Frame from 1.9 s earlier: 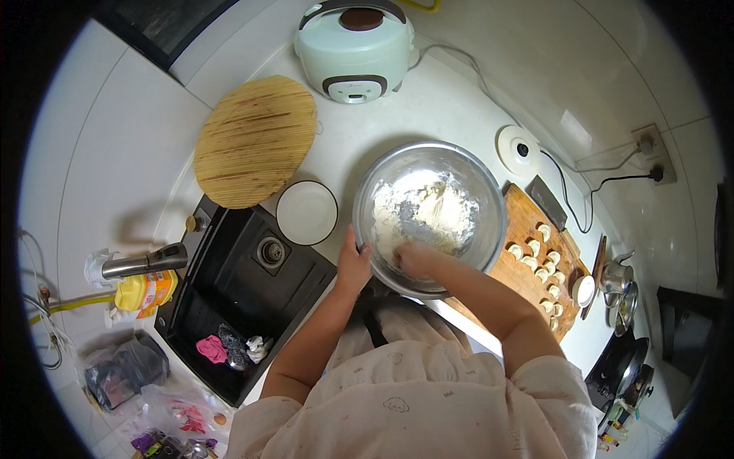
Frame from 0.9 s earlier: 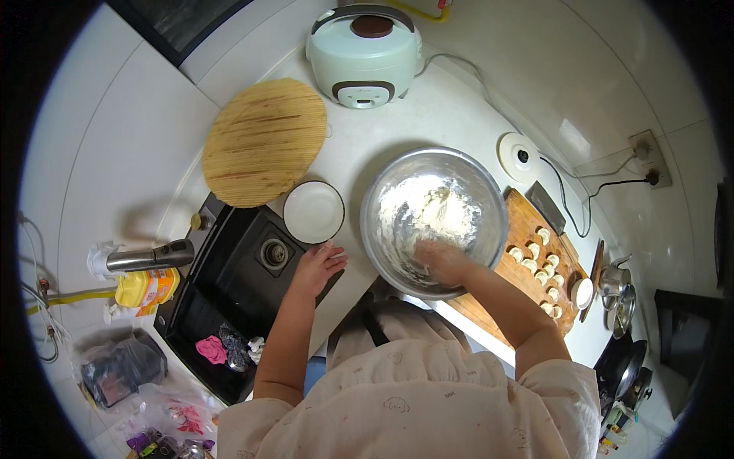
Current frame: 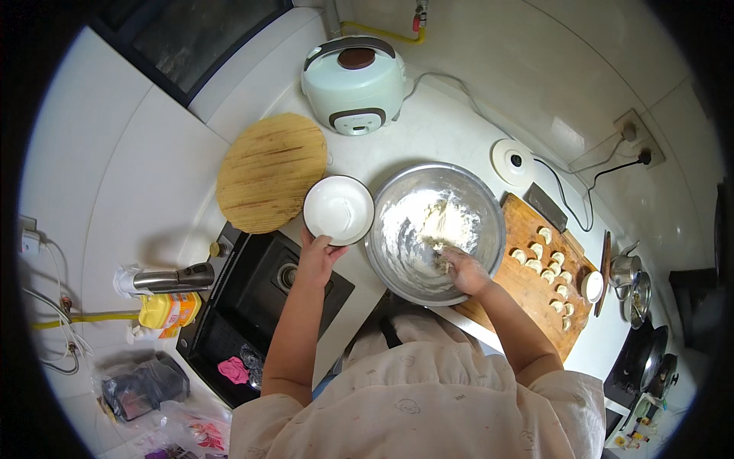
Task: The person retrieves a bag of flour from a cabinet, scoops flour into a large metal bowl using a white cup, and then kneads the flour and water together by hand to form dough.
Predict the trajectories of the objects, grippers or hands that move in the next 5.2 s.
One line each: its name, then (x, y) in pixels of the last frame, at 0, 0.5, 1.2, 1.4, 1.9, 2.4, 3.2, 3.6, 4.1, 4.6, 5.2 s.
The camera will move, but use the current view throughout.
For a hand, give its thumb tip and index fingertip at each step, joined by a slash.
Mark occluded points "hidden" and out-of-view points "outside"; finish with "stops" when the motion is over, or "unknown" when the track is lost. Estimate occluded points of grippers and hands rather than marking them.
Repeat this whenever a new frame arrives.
small white bowl with dark rim: (338, 210) (369, 192) (377, 188) (377, 185) (343, 201) (320, 238) stops
shaggy flour dough: (442, 226) (442, 227) (441, 226) (443, 226) (440, 222) (435, 223) (440, 237) (434, 228) (424, 219) (448, 217) (402, 249)
left hand: (329, 235)/(316, 218) (356, 218)/(336, 191) (364, 212)/(341, 182) (365, 210)/(341, 179) (333, 226)/(327, 212) (320, 264)/(317, 251) (355, 273)/(353, 266) (376, 248)/(364, 226) stops
right hand: (453, 267)/(442, 250) (457, 268)/(447, 251) (455, 272)/(444, 252) (455, 271)/(444, 253) (451, 258)/(441, 238) (439, 194)/(440, 188) (465, 272)/(460, 273) (409, 246)/(399, 237) (431, 211)/(433, 195) (454, 223)/(464, 199) (421, 237)/(398, 232)

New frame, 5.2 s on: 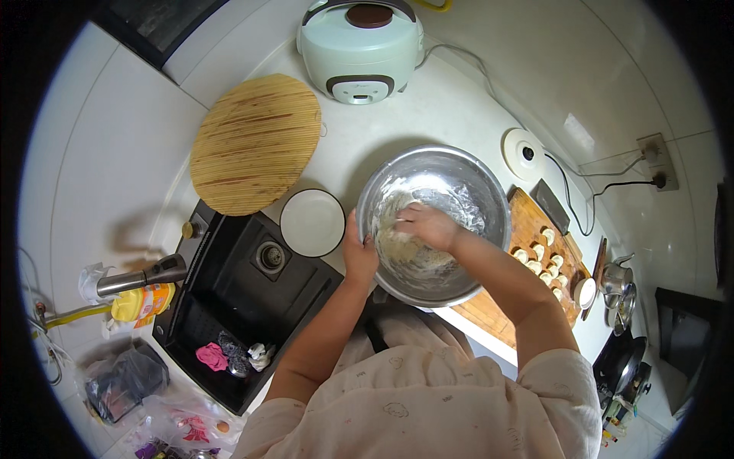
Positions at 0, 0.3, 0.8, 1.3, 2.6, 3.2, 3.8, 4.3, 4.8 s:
shaggy flour dough: (399, 238) (461, 224) (454, 206) (454, 209) (467, 215) stops
right hand: (421, 226)/(397, 220) (476, 219)/(469, 204) (460, 212)/(461, 195) (457, 217)/(457, 194) (439, 270)/(419, 266) (405, 260)/(392, 239) (422, 217)/(420, 194) (447, 267)/(430, 262) (429, 196)/(439, 185)

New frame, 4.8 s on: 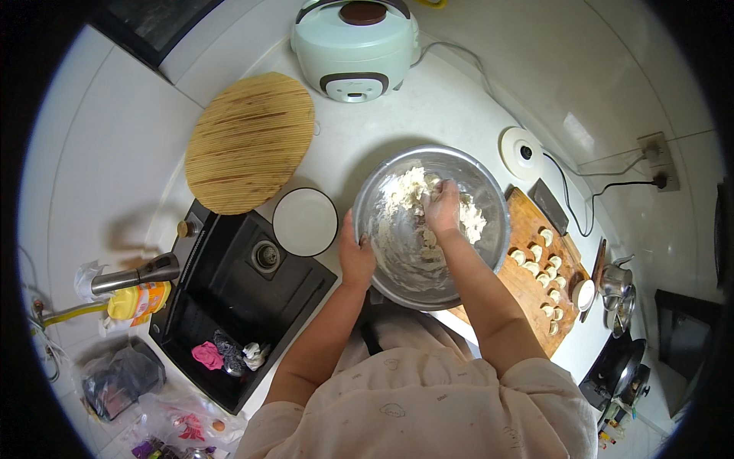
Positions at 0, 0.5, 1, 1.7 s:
right hand: (425, 196)/(436, 185) (401, 267)/(387, 249) (415, 206)/(427, 185) (384, 236)/(380, 214)

